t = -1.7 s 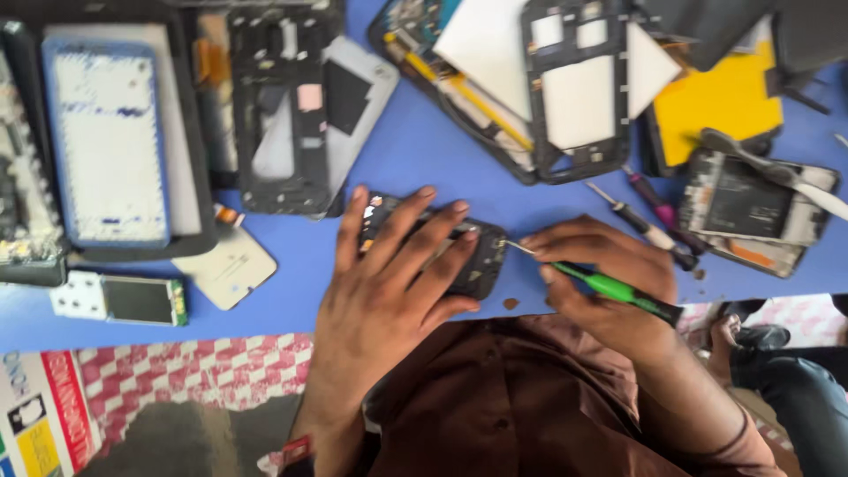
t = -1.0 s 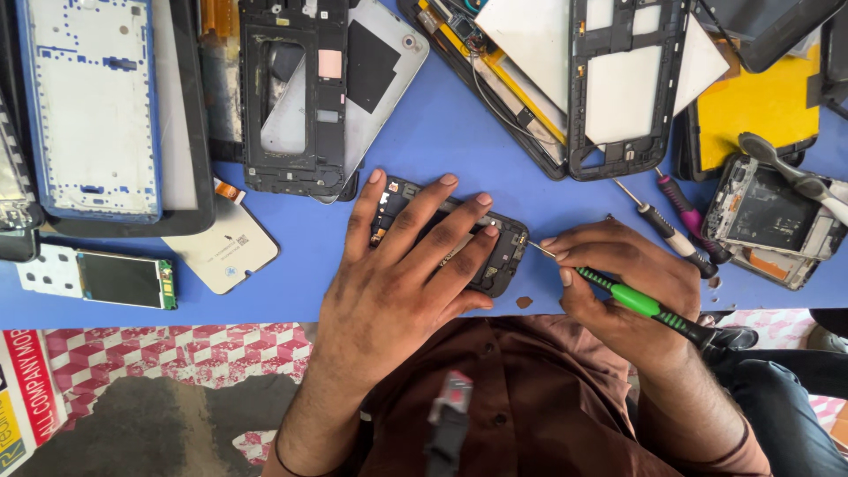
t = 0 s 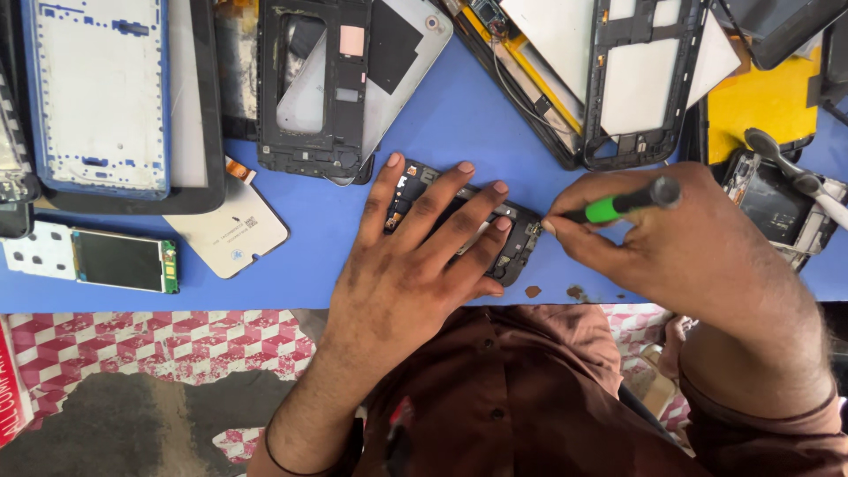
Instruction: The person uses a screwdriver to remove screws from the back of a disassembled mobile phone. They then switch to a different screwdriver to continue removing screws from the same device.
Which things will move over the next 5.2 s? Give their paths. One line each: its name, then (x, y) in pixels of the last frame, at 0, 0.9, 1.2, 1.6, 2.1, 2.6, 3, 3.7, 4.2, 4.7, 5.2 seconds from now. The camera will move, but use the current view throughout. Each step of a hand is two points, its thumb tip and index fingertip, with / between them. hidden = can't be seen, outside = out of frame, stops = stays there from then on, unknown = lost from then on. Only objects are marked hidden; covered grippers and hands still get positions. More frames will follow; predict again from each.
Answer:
green and black screwdriver: (603, 211) (629, 299) (626, 295) (628, 289) (633, 271) (606, 295) (623, 291) (618, 293) (642, 270) (596, 312) (629, 312)
left hand: (504, 298)/(503, 223) (513, 287)/(504, 224) (511, 288)/(503, 221) (515, 279)/(500, 222) (511, 272)/(498, 218) (510, 262)/(497, 216) (513, 265)/(497, 220) (512, 274)/(498, 222) (514, 270)/(500, 222) (515, 267)/(499, 222) (512, 283)/(499, 228)
right hand: (559, 237)/(572, 222) (568, 258)/(579, 245) (567, 259)/(579, 240) (565, 253)/(579, 235) (561, 251)/(569, 224) (550, 250)/(565, 227) (564, 250)/(577, 230) (558, 253)/(571, 233) (561, 248)/(567, 223) (540, 255)/(553, 232) (569, 266)/(581, 245)

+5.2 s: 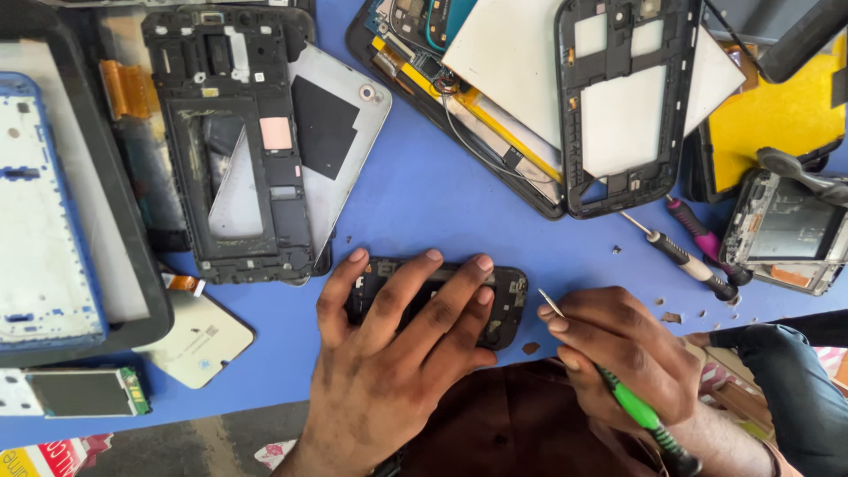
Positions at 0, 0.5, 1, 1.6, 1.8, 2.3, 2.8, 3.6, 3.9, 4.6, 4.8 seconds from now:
green and black screwdriver: (624, 395) (639, 369) (655, 357) (606, 399) (607, 390) (619, 336) (644, 356) (605, 392) (630, 322) (645, 343) (639, 342)
left hand: (497, 359)/(478, 300) (498, 372)/(481, 304) (498, 376)/(484, 304) (494, 371)/(480, 308) (493, 369)/(479, 306) (493, 375)/(479, 307) (490, 375)/(478, 307) stops
right hand: (557, 336)/(566, 316) (583, 337)/(593, 315) (577, 327)/(587, 315) (549, 336)/(560, 331) (544, 335)/(556, 320) (549, 315)/(553, 291) (567, 317)/(571, 298) (534, 337)/(550, 322) (558, 314)/(553, 295) (567, 319)/(570, 302) (562, 316)/(567, 300)

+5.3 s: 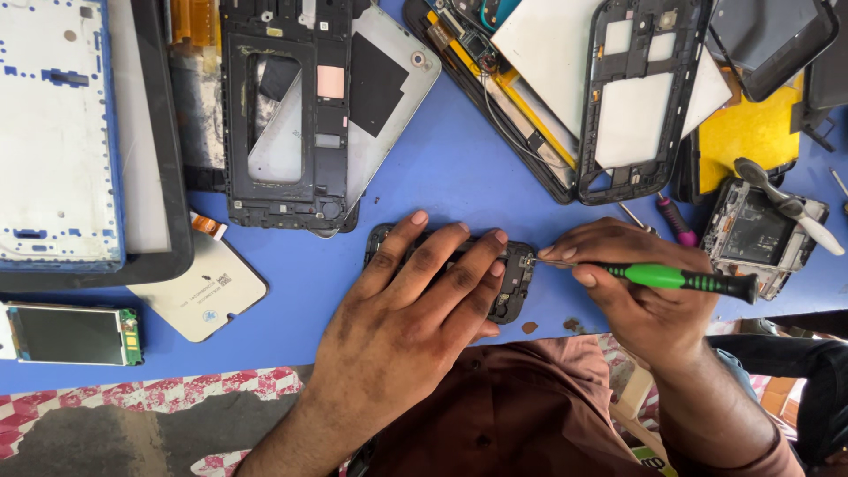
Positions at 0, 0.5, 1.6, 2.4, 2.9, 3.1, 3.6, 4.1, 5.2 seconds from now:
green and black screwdriver: (645, 274) (594, 230) (652, 317) (607, 334) (611, 336) (612, 336) (616, 338) (623, 309) (631, 303)
left hand: (495, 338)/(492, 267) (495, 337)/(491, 269) (520, 333)/(488, 271) (523, 324)/(493, 266) stops
right hand: (572, 269)/(573, 255) (538, 255)/(551, 242) (713, 414)/(591, 262) (571, 308)/(549, 260) (576, 313)/(548, 263) (573, 319)/(546, 259) (576, 313)/(551, 264) (588, 308)/(549, 262) (585, 296)/(557, 259)

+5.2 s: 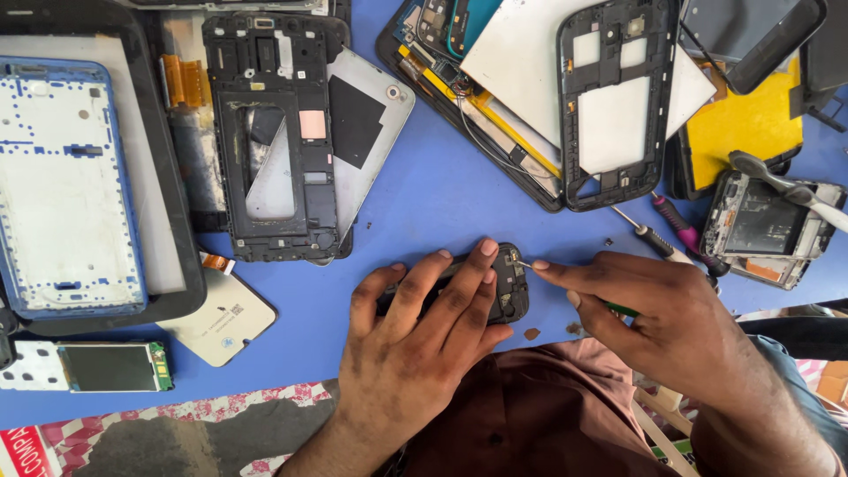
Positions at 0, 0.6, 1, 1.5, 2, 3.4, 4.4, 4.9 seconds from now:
green and black screwdriver: (623, 309) (613, 325) (611, 330) (594, 346) (606, 336) (679, 330) (624, 299) (618, 300)
left hand: (512, 331)/(479, 278) (505, 330)/(471, 285) (506, 336)/(476, 283) (509, 337)/(479, 282) (509, 334)/(476, 281) (507, 331)/(472, 276) (504, 313)/(473, 273) (504, 313)/(471, 274)
right hand: (578, 303)/(547, 268) (570, 318)/(545, 274) (560, 320)/(532, 273) (555, 306)/(531, 270) (563, 308)/(536, 266) (701, 350)/(604, 305) (538, 265)/(547, 259) (530, 263)/(543, 254)

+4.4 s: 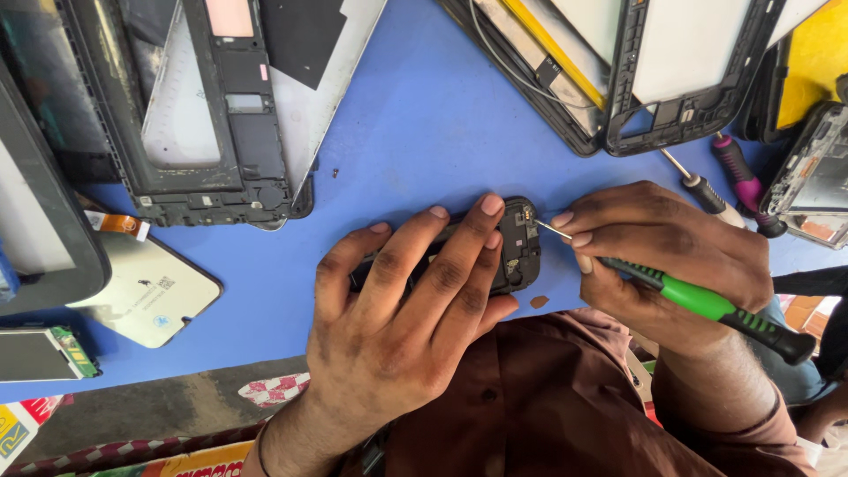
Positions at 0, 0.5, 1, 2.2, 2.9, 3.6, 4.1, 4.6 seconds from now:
green and black screwdriver: (681, 291) (675, 295) (673, 303) (696, 371) (682, 360) (657, 377) (677, 321) (676, 310)
small black disassembled phone: (447, 256) (445, 256) (447, 256) (476, 268) (441, 287) (441, 287) (441, 287) (448, 270)
left hand: (517, 297)/(480, 244) (517, 297)/(478, 245) (516, 297)/(479, 248) (539, 307)/(501, 250) outside unknown
right hand: (565, 236)/(581, 232) (557, 235)/(577, 225) (560, 239)/(580, 234) (648, 347)/(673, 301) (623, 338)/(646, 294) (593, 356)/(603, 301) (621, 290)/(638, 246) (613, 282)/(617, 257)

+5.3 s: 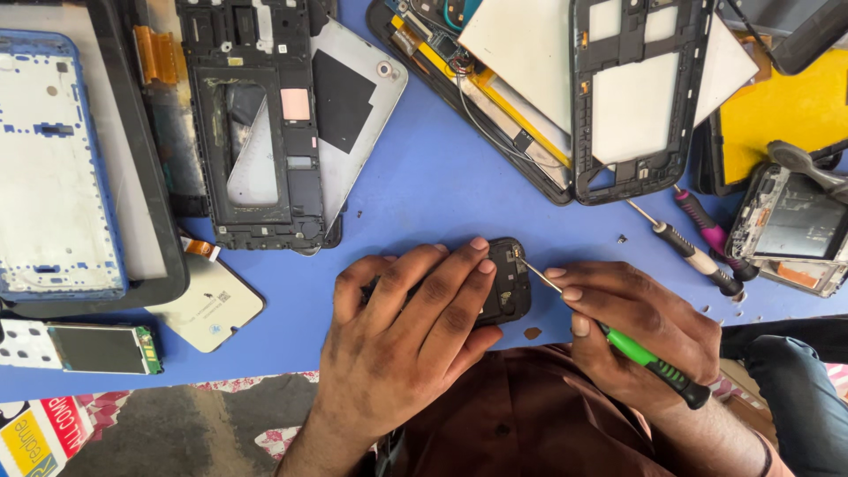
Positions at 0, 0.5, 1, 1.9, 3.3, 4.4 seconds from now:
green and black screwdriver: (619, 341) (616, 341) (629, 330) (621, 339) (608, 328) (568, 388)
right hand: (569, 298)/(576, 286) (568, 298)/(571, 289) (577, 294)/(576, 283) (570, 295)/(571, 291) (563, 328)/(544, 271) (544, 303)/(535, 300)

